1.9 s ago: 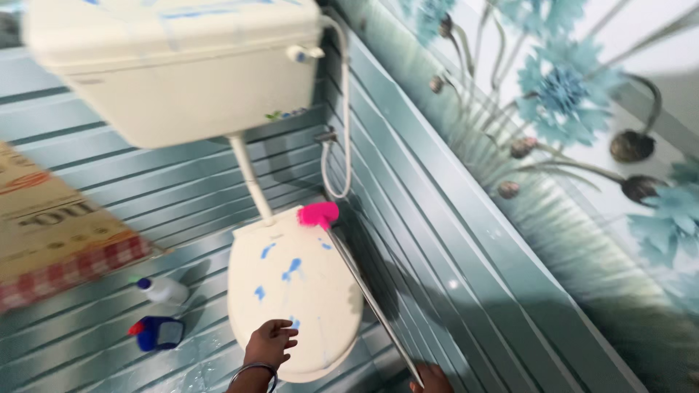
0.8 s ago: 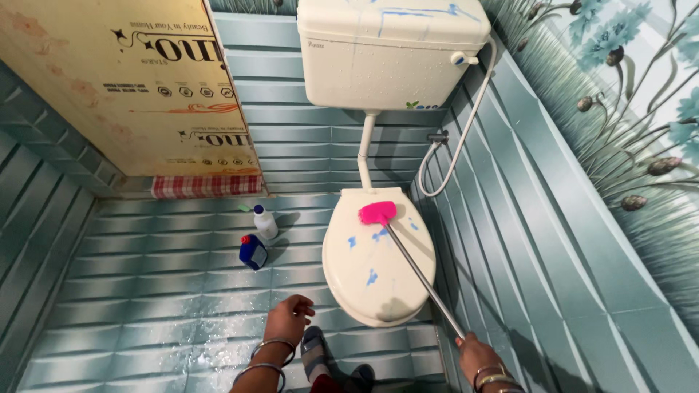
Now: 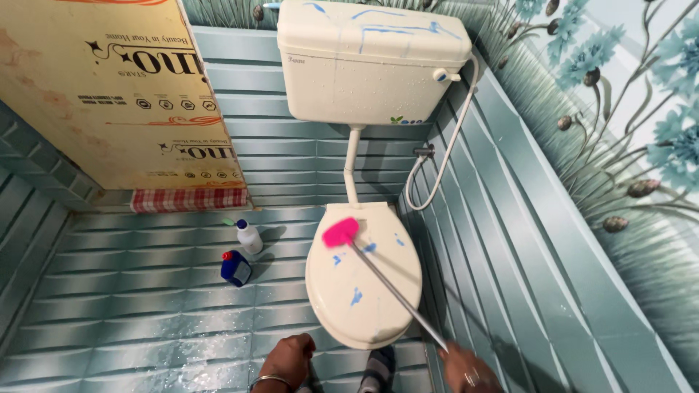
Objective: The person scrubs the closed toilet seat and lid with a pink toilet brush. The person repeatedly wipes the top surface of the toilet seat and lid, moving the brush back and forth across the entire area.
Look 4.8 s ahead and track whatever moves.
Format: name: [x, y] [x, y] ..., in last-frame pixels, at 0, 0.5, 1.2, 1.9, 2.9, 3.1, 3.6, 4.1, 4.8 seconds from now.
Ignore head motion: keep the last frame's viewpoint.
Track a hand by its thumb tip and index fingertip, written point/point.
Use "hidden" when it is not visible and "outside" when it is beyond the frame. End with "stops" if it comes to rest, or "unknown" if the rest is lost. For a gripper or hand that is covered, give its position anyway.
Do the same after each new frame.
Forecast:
pink toilet brush with long metal handle: [386, 283] [398, 274] [387, 281] [364, 252] [344, 282] [328, 265] [322, 268] [345, 268] [308, 317]
left hand: [302, 355]/[310, 351] [321, 348]/[328, 342] [318, 355]/[326, 349] [387, 287]/[373, 288] [329, 290]/[339, 276] [320, 276]/[327, 260] [315, 277]/[320, 263] [336, 276]/[344, 264] [292, 325]/[311, 309]
right hand: [445, 345]/[454, 352] [447, 341]/[455, 347] [435, 348]/[444, 350] [368, 317]/[365, 332] [420, 308]/[420, 317] [429, 308]/[427, 320] [427, 312]/[425, 325] [442, 316]/[443, 327] [452, 326]/[452, 329]

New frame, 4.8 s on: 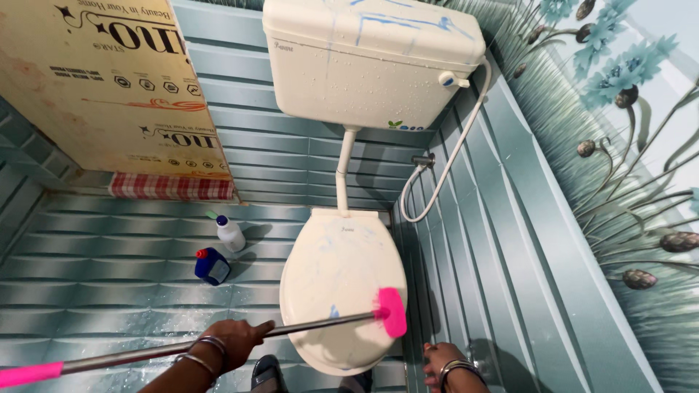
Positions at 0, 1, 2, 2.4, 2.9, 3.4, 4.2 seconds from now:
pink toilet brush with long metal handle: [268, 333] [173, 320] [215, 373] [200, 327] [156, 316] [261, 334] [331, 318]
left hand: [248, 342]/[272, 323] [160, 335]/[179, 316] [194, 378]/[231, 362] [186, 343]/[206, 322] [144, 326]/[165, 309] [247, 349]/[261, 327] [271, 360]/[263, 375]
right hand: [425, 350]/[425, 352] [403, 354]/[404, 360] [389, 352]/[392, 365] [404, 350]/[407, 360] [406, 352]/[407, 363] [402, 357]/[403, 369] [340, 310]/[334, 308]

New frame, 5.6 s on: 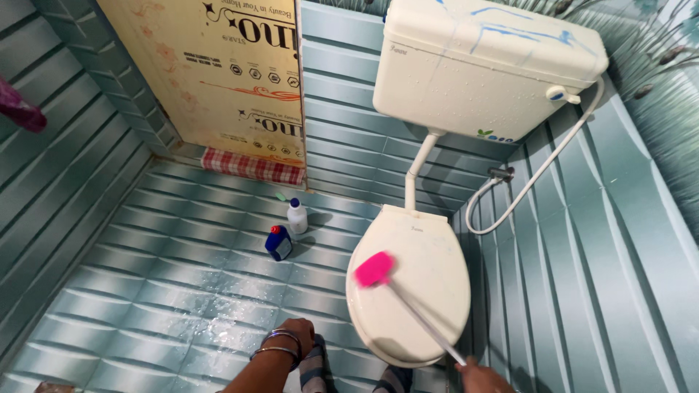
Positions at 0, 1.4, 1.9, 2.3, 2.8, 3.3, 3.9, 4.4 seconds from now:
pink toilet brush with long metal handle: [413, 311] [465, 300] [441, 347] [428, 323] [432, 311] [412, 345] [410, 305] [404, 308]
left hand: [313, 344]/[312, 340] [349, 364]/[350, 358] [356, 376]/[357, 370] [292, 360]/[293, 355] [293, 365]/[294, 362] [296, 374]/[298, 370] [269, 382]/[271, 378] [263, 383]/[266, 379]
right hand: [461, 359]/[466, 360] [476, 348]/[482, 366] outside [436, 385]/[448, 386] [442, 366]/[454, 370] outside [443, 355]/[450, 371] [439, 358]/[448, 374]

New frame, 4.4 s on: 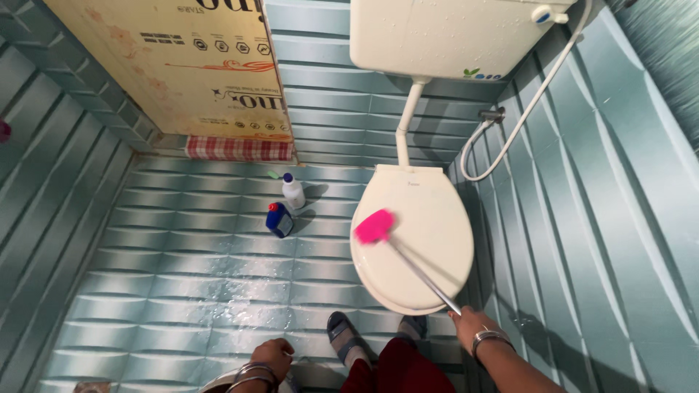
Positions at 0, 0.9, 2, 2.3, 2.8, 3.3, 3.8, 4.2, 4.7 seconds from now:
pink toilet brush with long metal handle: [412, 266] [430, 228] [447, 245] [437, 287] [436, 303] [419, 296] [470, 279] [458, 275] [434, 281]
left hand: [286, 356]/[289, 352] [276, 361]/[277, 354] [271, 349]/[273, 341] [269, 314]/[271, 309] [274, 290]/[277, 281] [275, 277]/[271, 248] [287, 296]/[285, 272] [302, 296]/[303, 272] [299, 297]/[300, 268]
right hand: [452, 307]/[462, 321] [449, 267]/[460, 278] [460, 293]/[471, 306] [468, 337]/[479, 349] [474, 353]/[484, 364] [462, 345]/[472, 353] [467, 290]/[471, 301] [492, 318]/[497, 333] [474, 323]/[483, 338]

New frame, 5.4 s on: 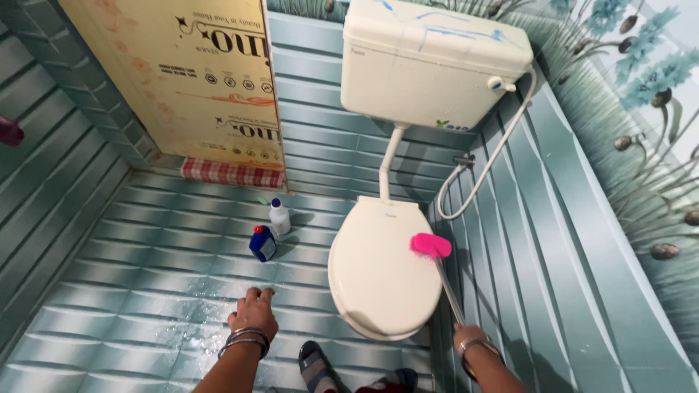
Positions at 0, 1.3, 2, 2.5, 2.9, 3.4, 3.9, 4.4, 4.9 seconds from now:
pink toilet brush with long metal handle: [447, 286] [398, 302] [417, 294] [408, 294] [376, 291] [383, 257] [406, 240] [424, 236] [430, 260]
left hand: [265, 317]/[274, 291] [263, 309]/[271, 285] [264, 308]/[277, 288] [264, 312]/[276, 293] [267, 315]/[278, 290] [261, 316]/[272, 290] [245, 329]/[253, 298] [235, 333]/[242, 306] [250, 334]/[259, 311]
right hand: [447, 322]/[454, 339] [435, 345]/[445, 359] [443, 340]/[451, 358] [438, 337]/[450, 354] [415, 330]/[425, 343] [413, 291]/[424, 303] [419, 276]/[426, 280] [428, 270]/[438, 279] [432, 300]/[440, 314]

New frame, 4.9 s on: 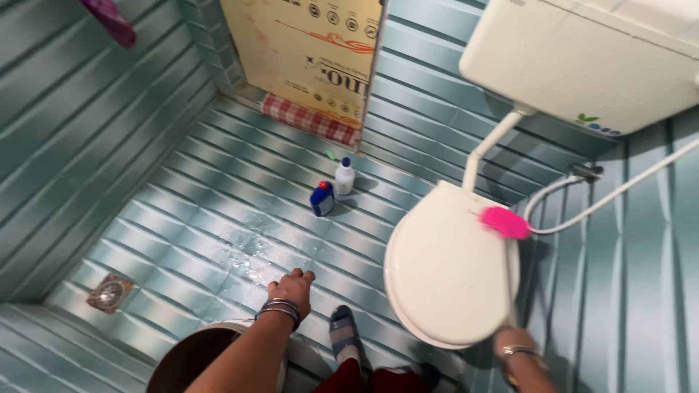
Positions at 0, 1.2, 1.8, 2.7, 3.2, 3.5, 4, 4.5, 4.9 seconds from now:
pink toilet brush with long metal handle: [509, 276] [483, 305] [456, 307] [455, 335] [465, 301] [465, 322] [479, 298] [492, 274] [430, 273]
left hand: [301, 296]/[314, 276] [311, 284]/[326, 264] [328, 282]/[341, 265] [339, 299]/[351, 281] [335, 287]/[348, 274] [344, 270]/[359, 258] [339, 287]/[353, 274] [405, 293]/[397, 290] [433, 279]/[425, 279]
right hand: [497, 321]/[500, 338] [489, 352]/[500, 379] [477, 363]/[488, 382] [479, 366]/[488, 383] [483, 365]/[490, 382] [483, 388]/outside [488, 359]/[494, 373] [484, 322]/[484, 338] [432, 281]/[424, 288]

